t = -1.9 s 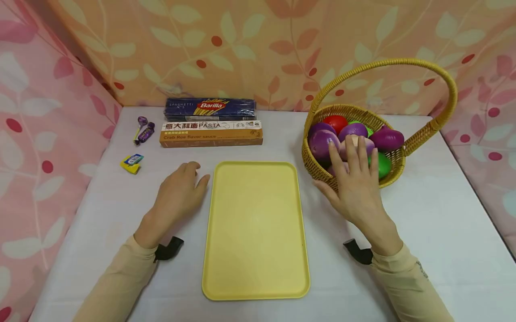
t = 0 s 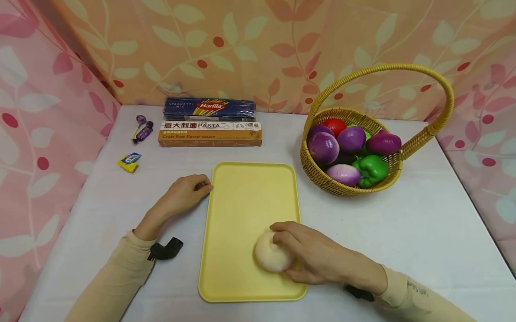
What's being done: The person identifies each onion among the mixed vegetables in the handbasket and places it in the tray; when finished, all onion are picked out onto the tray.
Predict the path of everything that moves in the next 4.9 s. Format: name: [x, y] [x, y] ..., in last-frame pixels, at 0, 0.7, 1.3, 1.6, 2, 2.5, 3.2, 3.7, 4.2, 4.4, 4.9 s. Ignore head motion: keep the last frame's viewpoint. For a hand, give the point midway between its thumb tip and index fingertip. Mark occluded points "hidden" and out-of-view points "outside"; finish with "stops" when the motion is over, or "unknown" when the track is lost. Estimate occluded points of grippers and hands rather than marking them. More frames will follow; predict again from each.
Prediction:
large white onion: [274, 250] [275, 271] [276, 277] stops
purple onion with pale patch: [323, 148] [323, 148] [323, 148] [323, 148] [332, 146] [293, 204] [279, 225] stops
right hand: [280, 258] [269, 281] [322, 149] [318, 150] [327, 148] [292, 207] [276, 230] [276, 229] [336, 161] [342, 163] [339, 171]

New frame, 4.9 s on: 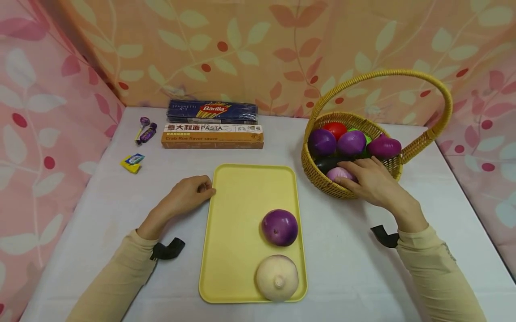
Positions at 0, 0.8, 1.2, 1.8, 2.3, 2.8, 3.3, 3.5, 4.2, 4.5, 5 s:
pale lilac onion: [343, 177] [287, 181] [282, 190] stops
small magenta onion: [385, 148] [385, 148] [385, 148] [385, 148] [385, 148] [381, 148] [378, 146] [352, 149] [252, 183] stops
right hand: [339, 174] [284, 183] [278, 192] [278, 191] [354, 136] [374, 145] [372, 140] [346, 149] [248, 188] stops

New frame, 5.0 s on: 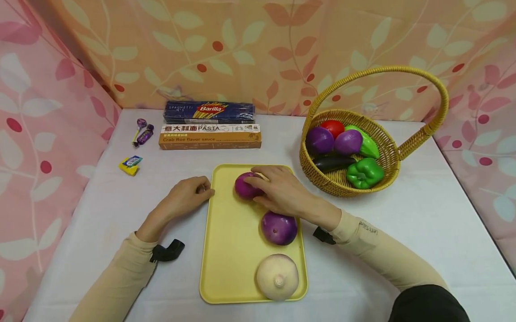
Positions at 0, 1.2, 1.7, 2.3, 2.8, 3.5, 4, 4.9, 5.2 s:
violet onion: [348, 143] [347, 145] [316, 151] [240, 209] [243, 215] stops
right hand: [249, 190] [347, 138] [316, 150] [236, 215] [239, 220] [245, 214] [313, 141] [316, 144] [317, 143]

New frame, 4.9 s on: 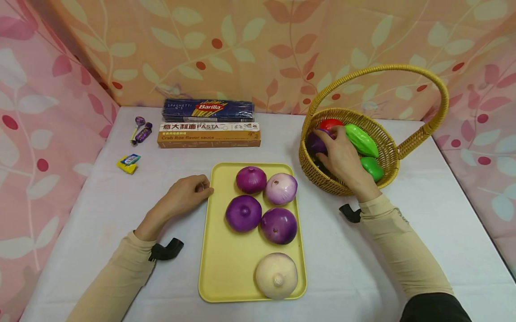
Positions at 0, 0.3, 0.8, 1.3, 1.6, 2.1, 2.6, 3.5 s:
dark purple onion: [319, 142] [321, 142] [331, 145] [250, 228] [239, 258] stops
right hand: [315, 143] [317, 142] [328, 146] [245, 239] [235, 267] [236, 268] [237, 270] [239, 264]

